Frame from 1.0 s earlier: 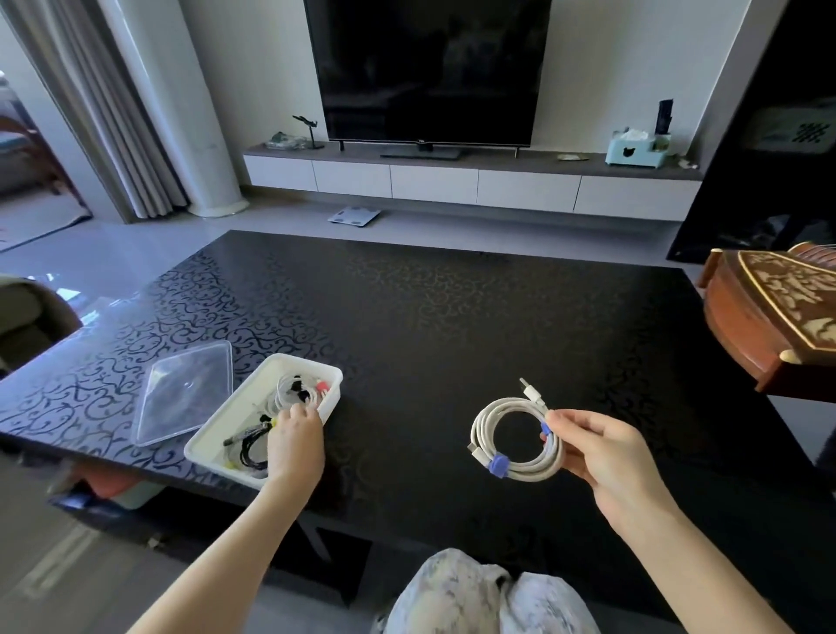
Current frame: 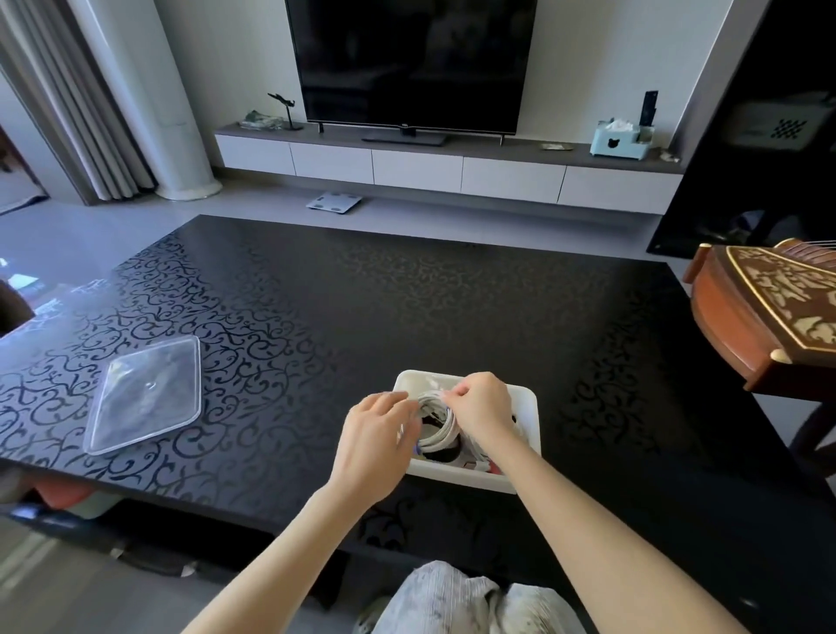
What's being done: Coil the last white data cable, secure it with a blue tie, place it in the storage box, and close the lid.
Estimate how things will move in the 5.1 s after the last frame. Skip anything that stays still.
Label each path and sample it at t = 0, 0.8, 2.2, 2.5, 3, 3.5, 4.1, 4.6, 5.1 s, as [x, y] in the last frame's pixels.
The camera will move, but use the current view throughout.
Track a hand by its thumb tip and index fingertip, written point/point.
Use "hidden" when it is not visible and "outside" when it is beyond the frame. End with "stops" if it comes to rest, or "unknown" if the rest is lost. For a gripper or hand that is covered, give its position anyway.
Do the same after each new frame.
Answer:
clear plastic lid: [146, 392] [146, 392] [432, 360] [479, 403] [462, 424] stops
left hand: [417, 416]/[419, 409] [317, 397]/[310, 378] [339, 328]/[349, 317] [400, 365]/[409, 368] [397, 397]/[384, 409] [403, 400]/[394, 401] [407, 392]/[418, 367] [409, 388]/[402, 375] [388, 395]/[381, 380]
right hand: [443, 389]/[451, 410] [417, 378]/[396, 374] [545, 351]/[521, 357] [546, 407]/[550, 403] [525, 431]/[536, 403] [525, 441]/[525, 402] [508, 389]/[511, 387] [526, 390]/[540, 377] [533, 414]/[528, 438]

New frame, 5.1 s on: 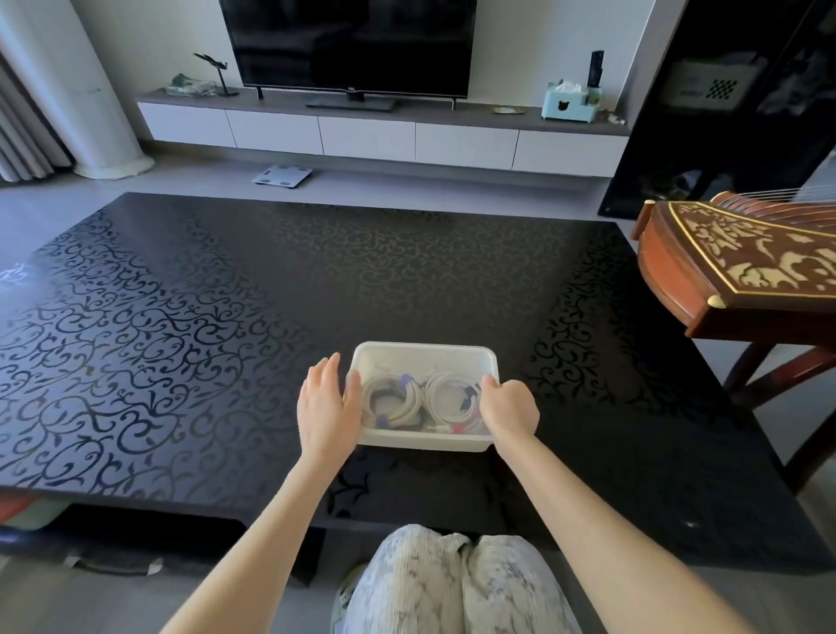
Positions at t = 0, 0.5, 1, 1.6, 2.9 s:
coiled white cable with blue ties: [392, 401] [194, 439] outside [112, 547] [128, 503]
white plastic storage box: [423, 396] [242, 440] outside [151, 545] [154, 506]
clear plastic lid: [423, 391] [237, 435] outside [140, 544] [147, 505]
left hand: [348, 369]/[340, 355] [225, 478]/[240, 475] outside [113, 568]/[87, 592] [125, 537]/[122, 531]
right hand: [495, 376]/[491, 400] [348, 420]/[345, 444] [203, 485]/[235, 457] [196, 494]/[218, 444] [205, 481]/[221, 445]

